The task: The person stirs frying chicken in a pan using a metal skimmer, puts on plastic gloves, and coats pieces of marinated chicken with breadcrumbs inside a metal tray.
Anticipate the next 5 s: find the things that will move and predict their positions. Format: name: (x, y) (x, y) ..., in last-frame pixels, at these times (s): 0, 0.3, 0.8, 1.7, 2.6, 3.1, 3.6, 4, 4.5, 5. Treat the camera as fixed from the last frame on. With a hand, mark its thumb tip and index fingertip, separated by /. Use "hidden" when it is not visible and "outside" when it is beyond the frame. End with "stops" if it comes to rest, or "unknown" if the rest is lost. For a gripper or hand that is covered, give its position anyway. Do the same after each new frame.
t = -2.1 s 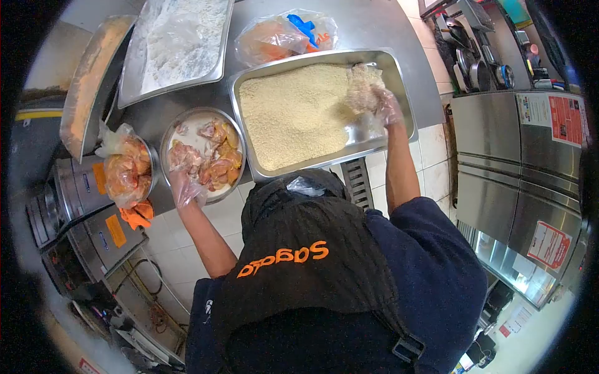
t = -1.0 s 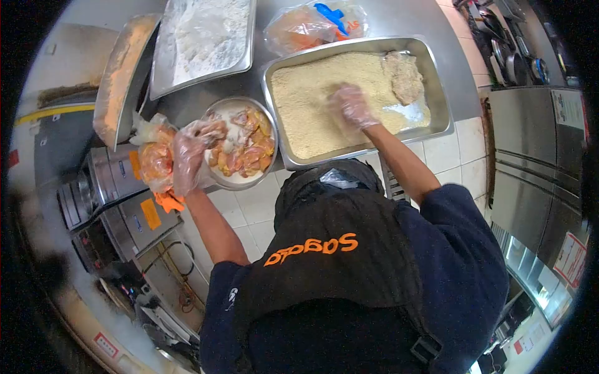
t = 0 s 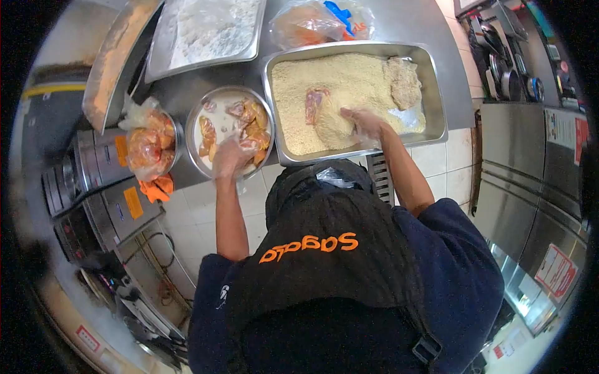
chicken piece: (317, 106) hidden hidden (327, 106) (329, 85) (332, 96) (337, 95) (341, 94) (346, 92) (336, 90)
left hand: (254, 147)/(239, 135) (254, 147)/(239, 138) (238, 144)/(236, 143) (208, 138)/(212, 126) (225, 135)/(223, 130) (216, 138)/(215, 133) (210, 129)/(216, 124) (217, 128)/(216, 124) (224, 141)/(225, 135) (225, 133)/(220, 127)
right hand: (344, 111)/(346, 118) (324, 80)/(338, 70) (303, 116)/(308, 101) (324, 123)/(321, 112) (322, 88)/(310, 90) (314, 105)/(319, 93) (316, 88)/(324, 84) (318, 97)/(330, 84) (338, 103)/(346, 94) (310, 138)/(302, 114)

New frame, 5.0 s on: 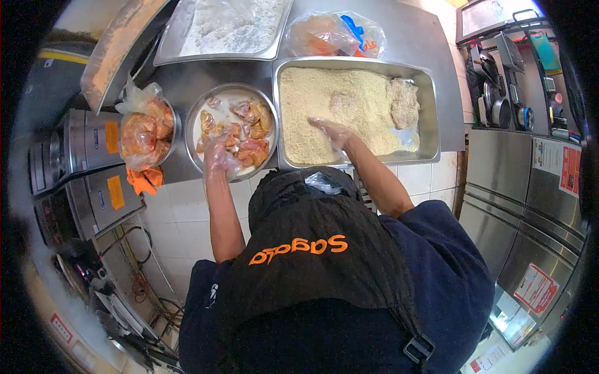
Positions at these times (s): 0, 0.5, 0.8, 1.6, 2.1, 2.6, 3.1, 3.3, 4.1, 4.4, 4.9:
chicken piece: (343, 103) (340, 100) (339, 99) (343, 120) (334, 113) (333, 104) hidden hidden hidden (344, 118) (349, 101)
chicken piece: (227, 135) (227, 127) (221, 125) (228, 146) (224, 138) (225, 135) (230, 133) (225, 135) (232, 133) (225, 139) (216, 127)
left hand: (229, 131)/(224, 124) (223, 138)/(216, 125) (216, 135)/(208, 119) (230, 149)/(225, 144) (224, 134)/(222, 123) (215, 132)/(221, 126) (226, 136)/(227, 130) (224, 133)/(223, 129) (226, 131)/(227, 127) (204, 137)/(203, 133) (208, 127)/(210, 118)
right hand: (312, 146)/(306, 122) (331, 88)/(339, 82) (323, 102)/(330, 92) (334, 128)/(340, 108) (340, 103)/(344, 90) (310, 137)/(303, 134) (327, 86)/(339, 80) (321, 91)/(335, 79) (330, 128)/(339, 111) (338, 128)/(343, 111) (352, 135)/(350, 128)

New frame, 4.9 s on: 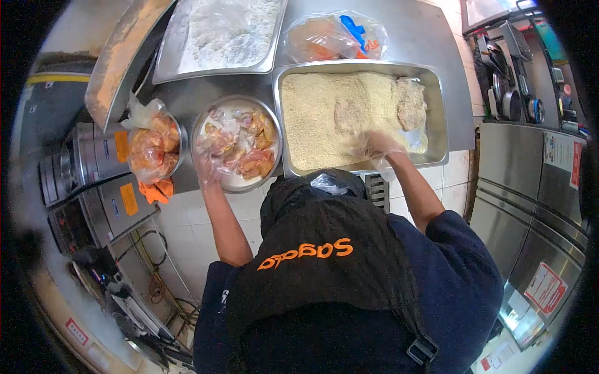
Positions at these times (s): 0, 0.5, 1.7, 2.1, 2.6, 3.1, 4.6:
chicken piece: (349, 114) (349, 114) hidden hidden (350, 124) (364, 102) (418, 141)
chicken piece: (220, 142) (230, 138) (232, 142) (236, 139) (225, 141) (225, 138) (318, 111)
left hand: (211, 142)/(213, 133) (221, 141)/(224, 132) (228, 139)/(228, 128) (239, 142)/(230, 128) (225, 144)/(231, 138) (226, 142)/(228, 134) (319, 120)/(318, 111)
right hand: (356, 142)/(355, 135) (321, 124)/(320, 125) (419, 124)/(419, 126) (371, 124)/(370, 124) (344, 125)/(351, 117) (359, 106)/(366, 95) (367, 110)/(371, 104)

